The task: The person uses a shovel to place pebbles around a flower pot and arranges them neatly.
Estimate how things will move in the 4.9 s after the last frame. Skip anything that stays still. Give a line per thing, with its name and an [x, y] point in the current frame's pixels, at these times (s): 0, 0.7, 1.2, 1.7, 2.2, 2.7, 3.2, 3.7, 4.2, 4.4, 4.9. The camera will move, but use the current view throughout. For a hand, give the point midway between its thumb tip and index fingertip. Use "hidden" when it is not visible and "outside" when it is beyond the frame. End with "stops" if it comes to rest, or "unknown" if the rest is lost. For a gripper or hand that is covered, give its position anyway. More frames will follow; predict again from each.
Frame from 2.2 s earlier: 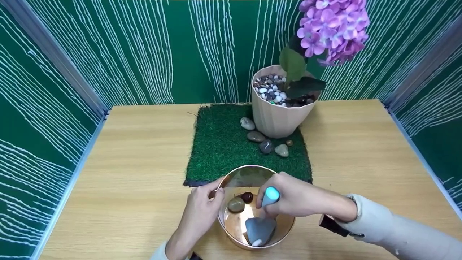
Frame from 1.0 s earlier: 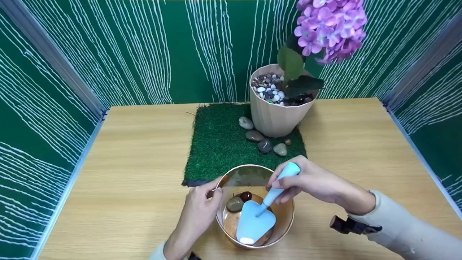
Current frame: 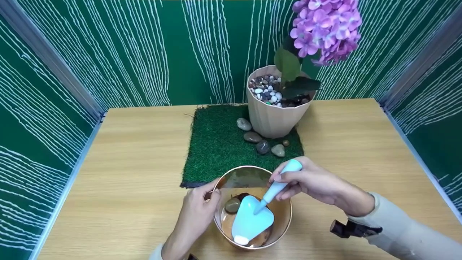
light blue plastic shovel: [263, 204] [264, 206] [267, 202] [279, 176] [294, 149] [310, 142] [318, 137] [319, 135] [318, 134] [319, 133] [328, 133]
small white pebble: [241, 240] [244, 241] [246, 229] [253, 197] [266, 160] [282, 146] [291, 139] [294, 137] [288, 137] stops
right hand: [282, 179] [283, 181] [287, 175] [302, 153] [320, 129] [337, 126] [345, 125] [342, 124] [340, 122] [342, 122] [350, 121]

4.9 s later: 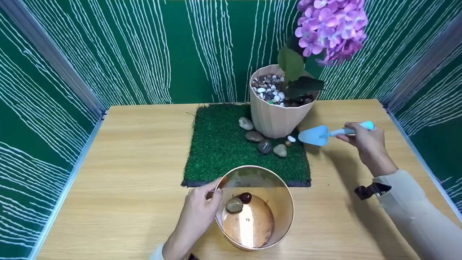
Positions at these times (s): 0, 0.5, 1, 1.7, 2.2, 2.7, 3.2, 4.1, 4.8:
light blue plastic shovel: [331, 134] [325, 130] [317, 140] [264, 184] [251, 189] [247, 191] [246, 194] [247, 202] [249, 205]
olive-brown pebble: [234, 205] [234, 205] [234, 205] [234, 205] [234, 205] [234, 205] [234, 210] [229, 226] [232, 229]
right hand: [354, 122] [357, 116] [354, 125] [279, 180] [260, 188] [255, 191] [254, 194] [254, 197] [256, 199]

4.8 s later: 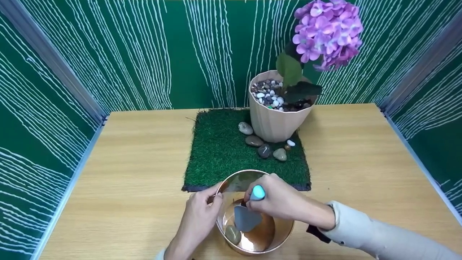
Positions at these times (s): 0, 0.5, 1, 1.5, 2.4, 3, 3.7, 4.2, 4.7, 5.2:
light blue plastic shovel: [250, 209] [251, 210] [252, 210] [247, 207] [246, 206] [249, 217] [255, 222] [255, 219] [259, 215] [262, 212]
olive-brown pebble: [232, 234] [233, 236] [232, 233] [232, 233] [231, 234] [254, 247] [252, 247] [249, 246] [247, 244] [247, 242]
right hand: [256, 204] [258, 206] [259, 203] [255, 201] [254, 199] [255, 209] [261, 217] [261, 211] [268, 201] [277, 192]

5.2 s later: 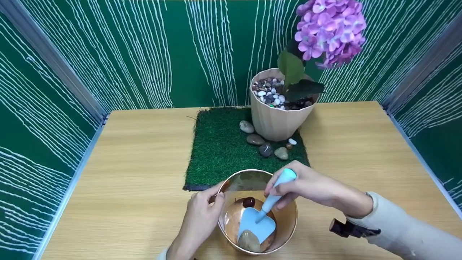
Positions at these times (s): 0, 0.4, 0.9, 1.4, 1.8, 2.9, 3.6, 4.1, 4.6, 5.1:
light blue plastic shovel: [264, 211] [265, 210] [267, 206] [276, 189] [285, 168] [284, 147] [276, 152] [276, 153] [279, 158] [280, 156]
olive-brown pebble: [249, 241] [248, 240] [247, 235] [253, 211] [259, 185] [258, 149] [252, 152] [251, 150] [253, 155] [249, 148]
right hand: [279, 191] [282, 188] [286, 182] [299, 164] [312, 145] [310, 134] [299, 141] [298, 142] [302, 145] [303, 145]

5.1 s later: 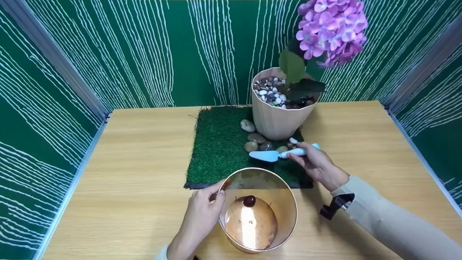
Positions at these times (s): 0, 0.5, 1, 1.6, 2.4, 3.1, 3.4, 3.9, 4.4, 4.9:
light blue plastic shovel: [281, 155] [286, 146] [296, 146] [276, 170] [263, 187] [257, 196] [256, 203] [259, 216] [258, 221] [259, 216]
dark red pebble: [249, 201] [249, 201] [249, 201] [249, 201] [249, 201] [249, 209] [250, 220] [253, 242] [252, 245] [248, 243]
right hand: [304, 144] [313, 135] [326, 129] [301, 156] [272, 187] [265, 196] [265, 201] [265, 212] [264, 217] [270, 204]

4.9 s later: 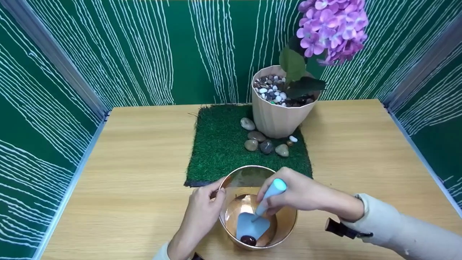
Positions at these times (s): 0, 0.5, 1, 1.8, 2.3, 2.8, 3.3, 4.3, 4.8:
light blue plastic shovel: [259, 214] [263, 209] [265, 206] [269, 206] [271, 202] [280, 182] [293, 158] [284, 141] [272, 140]
dark red pebble: [248, 240] [248, 238] [248, 237] [249, 237] [249, 230] [255, 206] [264, 173] [266, 143] [254, 141]
right hand: [270, 201] [279, 189] [284, 184] [290, 181] [292, 177] [305, 159] [321, 138] [309, 127] [296, 130]

